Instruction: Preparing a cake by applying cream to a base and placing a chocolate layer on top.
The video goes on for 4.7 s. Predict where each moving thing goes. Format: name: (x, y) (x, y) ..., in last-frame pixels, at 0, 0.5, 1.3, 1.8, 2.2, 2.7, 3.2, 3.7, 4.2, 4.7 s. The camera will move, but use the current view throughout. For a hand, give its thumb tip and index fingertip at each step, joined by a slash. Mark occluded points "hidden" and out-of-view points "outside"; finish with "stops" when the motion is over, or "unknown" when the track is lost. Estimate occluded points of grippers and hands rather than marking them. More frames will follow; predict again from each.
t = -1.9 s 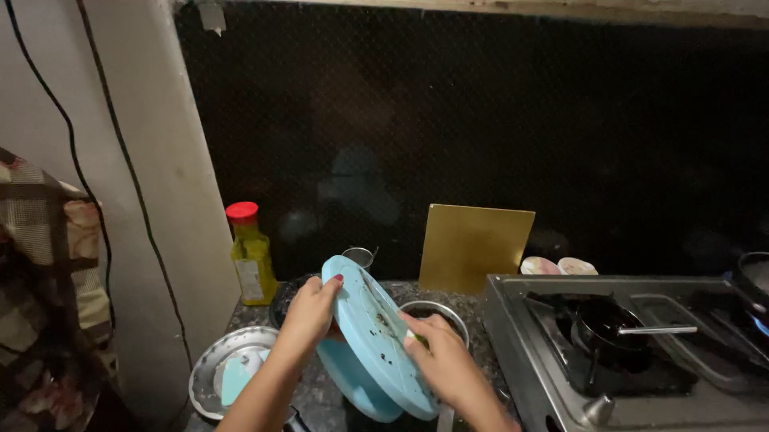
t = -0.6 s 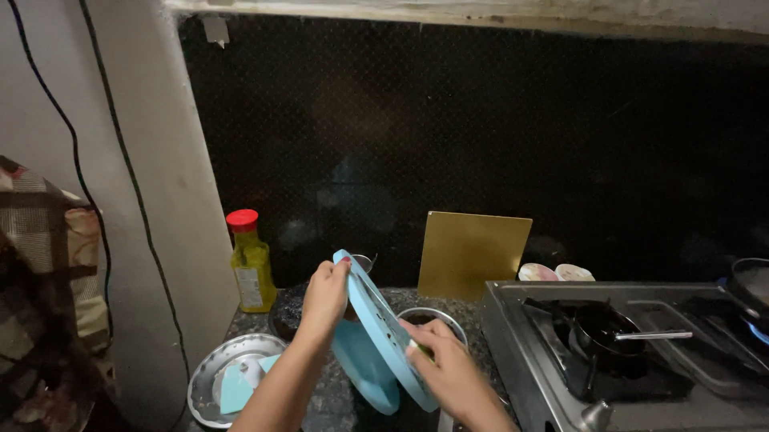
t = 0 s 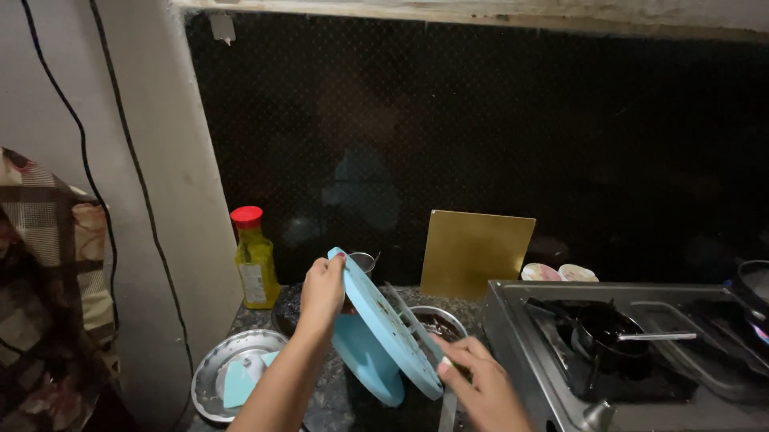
light blue cake turntable: (382, 326) (375, 324) (367, 322) (362, 325) (360, 327) (363, 332) (361, 340) (360, 342) (361, 345) (366, 348)
green-handled knife: (423, 337) (424, 348) (458, 412) (439, 375) (425, 382) (425, 358) (417, 345) (402, 353) (369, 348) (400, 342)
left hand: (339, 254)/(343, 272) (329, 253)/(333, 273) (310, 259)/(317, 279) (310, 266)/(314, 285) (310, 266)/(314, 287) (306, 274)/(313, 294) (300, 283)/(307, 304) (303, 283)/(310, 307) (305, 286)/(310, 306) (304, 290)/(311, 312)
right hand: (442, 360)/(435, 340) (427, 363)/(420, 342) outside/(474, 410) (453, 396)/(447, 373) (446, 408)/(435, 389) (439, 379)/(430, 359) (428, 361)/(422, 342) (419, 376)/(414, 363) (388, 367)/(375, 350) (409, 359)/(404, 339)

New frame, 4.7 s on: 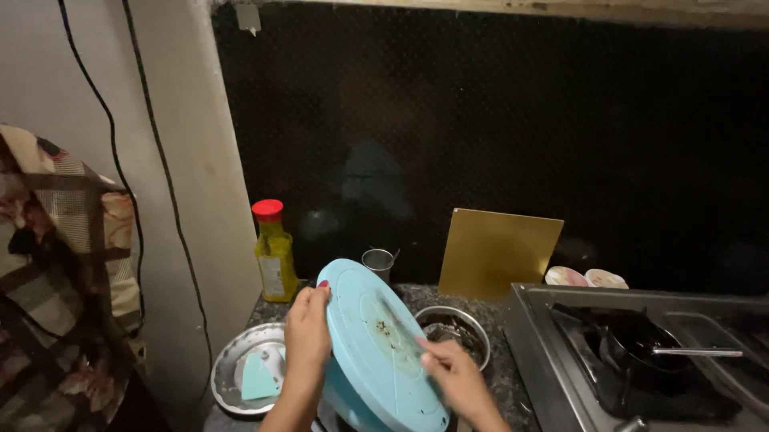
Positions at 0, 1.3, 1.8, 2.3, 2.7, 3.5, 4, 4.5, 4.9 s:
light blue cake turntable: (381, 346) (354, 328) (364, 349) (385, 353) (403, 376) (400, 382) stops
green-handled knife: (415, 341) (448, 375) (481, 339) (528, 280) (484, 312) (467, 330) (461, 333) (419, 338) (427, 340)
round metal cake tin: (454, 337) (454, 337) (445, 340) (480, 281) (431, 323) (412, 338) (408, 346) (396, 350) (396, 350)
black-handled offset spatula: (276, 370) (276, 370) (276, 370) (276, 370) (276, 370) (306, 400) (304, 404) (345, 348) (391, 336)
left hand: (321, 286)/(327, 308) (282, 281)/(295, 298) (292, 300)/(304, 318) (313, 339)/(322, 335) (336, 362)/(336, 380) (322, 400)/(301, 417) (305, 392)/(301, 395) (347, 329)/(346, 324) (381, 324)/(382, 325)
right hand: (423, 359)/(419, 338) (479, 396)/(465, 381) (470, 359)/(478, 357) (514, 299)/(518, 300) (473, 334)/(473, 337) (455, 351)/(456, 356) (451, 356)/(452, 358) (401, 360)/(411, 352) (406, 381)/(413, 345)

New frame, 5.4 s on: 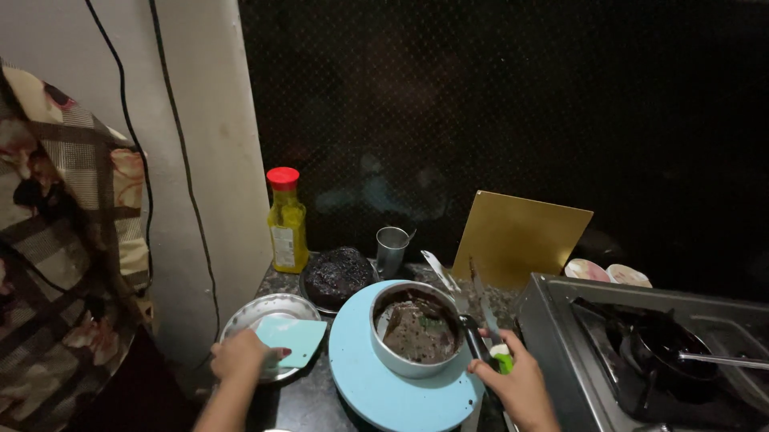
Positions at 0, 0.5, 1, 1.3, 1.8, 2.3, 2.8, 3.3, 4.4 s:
green-handled knife: (493, 330) (504, 328) (460, 303) (483, 304) (531, 298) (532, 304) (531, 302) (541, 307) (523, 305)
round metal cake tin: (417, 329) (417, 329) (417, 329) (417, 329) (417, 329) (417, 329) (417, 329) (414, 365) (274, 377)
shallow steel plate: (270, 336) (270, 336) (270, 336) (270, 336) (267, 340) (242, 307) (411, 325) (414, 323) (275, 340)
black-handled offset spatula: (466, 322) (474, 320) (433, 287) (455, 286) (503, 286) (505, 288) (508, 288) (517, 294) (502, 291)
light blue flat scraper: (290, 340) (250, 320) (388, 315) (410, 326) (447, 334) (455, 339) (462, 335) (472, 332) (453, 320)
left hand: (286, 357)/(251, 346) (239, 318)/(221, 335) (366, 302)/(362, 315) (347, 300)/(341, 311) (227, 354)/(220, 361) (205, 316)/(188, 321) (377, 316)/(363, 320) (375, 321)/(369, 328) (223, 326)/(232, 330)
right hand: (470, 362)/(483, 338) (489, 366)/(493, 337) (427, 330)/(437, 322) (441, 331)/(455, 325) (488, 327)/(498, 322) (491, 328)/(499, 323) (492, 321)/(502, 318) (499, 323)/(510, 323) (482, 321)/(493, 320)

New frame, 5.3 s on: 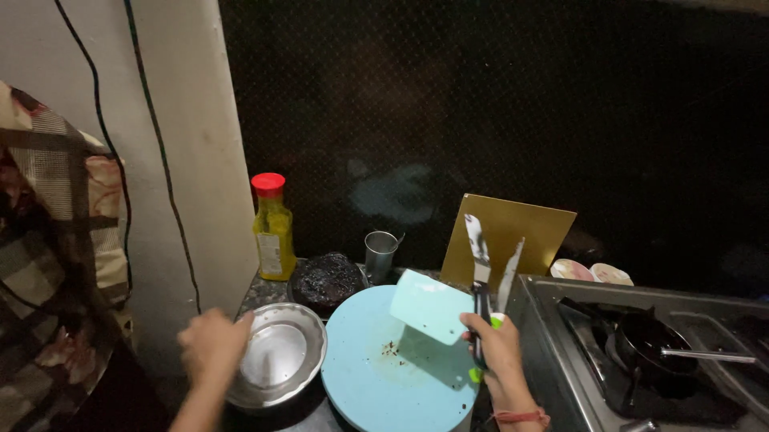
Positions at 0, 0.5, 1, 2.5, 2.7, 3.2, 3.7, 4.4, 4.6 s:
green-handled knife: (502, 300) (451, 308) (454, 324) (285, 341) (302, 320) stops
black-handled offset spatula: (481, 286) (432, 296) (409, 321) (309, 287) (326, 292) (437, 356) (431, 350) (415, 309) (422, 304)
light blue flat scraper: (431, 307) (386, 302) (409, 297) (305, 268) (319, 272) (410, 322) (422, 320) (410, 283) (416, 286)
light green flat scraper: hidden hidden hidden hidden outside outside outside (448, 265) (440, 265)
left hand: (254, 318)/(221, 329) (366, 292)/(373, 294) (384, 289)/(388, 294) (277, 263)/(284, 263) (295, 268)/(302, 268) (410, 319)/(414, 318) (406, 313)/(410, 313) (389, 279)/(395, 284) (398, 277)/(405, 282)
right hand: (464, 317)/(474, 320) (434, 328)/(460, 304) (424, 330)/(439, 331) (290, 348)/(300, 330) (360, 351)/(369, 332) outside outside (461, 278)/(450, 273) (453, 288)/(440, 284)

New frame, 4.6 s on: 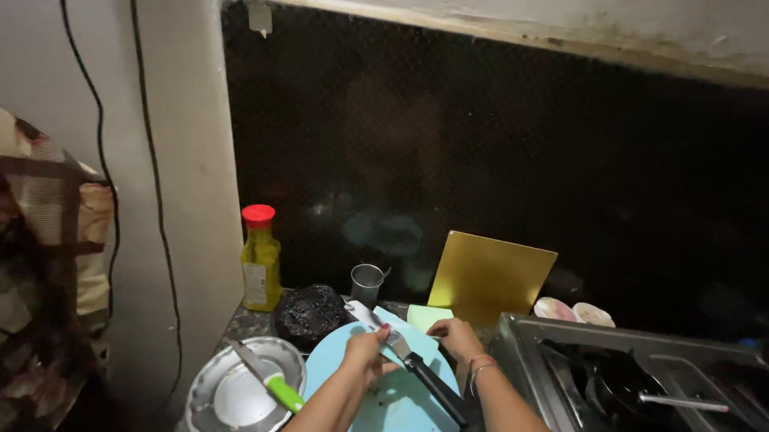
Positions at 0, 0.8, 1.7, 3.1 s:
black-handled offset spatula: (410, 359) (448, 324) (448, 318) (464, 354)
light blue flat scraper: (405, 337) (433, 316) (432, 311) (418, 319)
light green flat scraper: (429, 318) (446, 314) (446, 314) hidden
left hand: (387, 327)/(393, 332) (427, 314)/(424, 316) (415, 315)/(411, 313) (214, 388)/(217, 386)
right hand: (443, 339)/(430, 334) (445, 326)/(449, 320) (440, 327)/(447, 310) (286, 356)/(298, 346)

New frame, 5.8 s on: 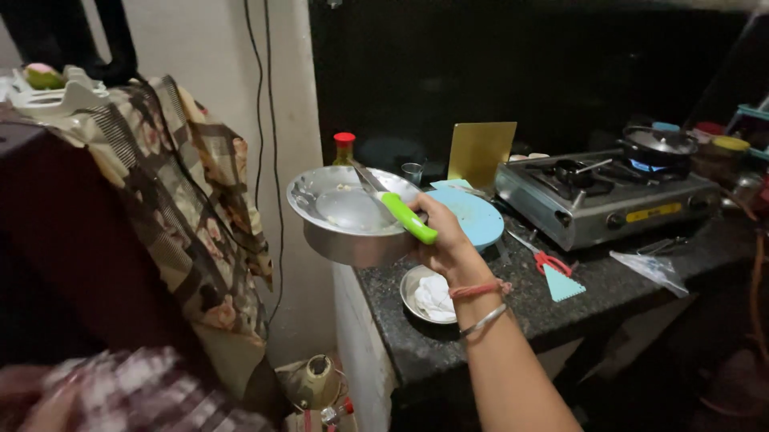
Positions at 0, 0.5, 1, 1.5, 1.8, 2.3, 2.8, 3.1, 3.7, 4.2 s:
green-handled knife: (395, 205) (481, 253) (606, 274) (657, 277) (645, 276) (628, 274) (629, 261) (650, 254) (650, 254) hidden
round metal cake tin: (358, 244) (437, 304) (561, 314) (621, 299) (618, 295) hidden hidden hidden hidden hidden
shallow steel plate: (356, 202) (425, 252) (546, 275) (611, 277) (610, 277) (607, 272) (609, 263) (621, 255) stops
maroon checkered cloth: (138, 394) (361, 330) (522, 358) (601, 338) (596, 329) (607, 318) (596, 303) (592, 282) (569, 252) (517, 264)
left hand: (109, 348)/(103, 340) (345, 250)/(363, 254) (515, 277)/(519, 282) (587, 271)/(581, 269) (594, 283)/(591, 277) (597, 287)/(591, 283) (575, 268)/(576, 259) (561, 241)/(562, 231) (564, 234)/(560, 227) (398, 304)/(399, 307)
right hand: (409, 205)/(400, 214) (490, 256)/(472, 247) (602, 275)/(582, 276) (654, 283)/(644, 285) (648, 287)/(639, 289) (635, 283)/(630, 282) (658, 273)/(639, 274) (654, 247)/(642, 245) (569, 230)/(567, 226) (523, 229)/(520, 237)

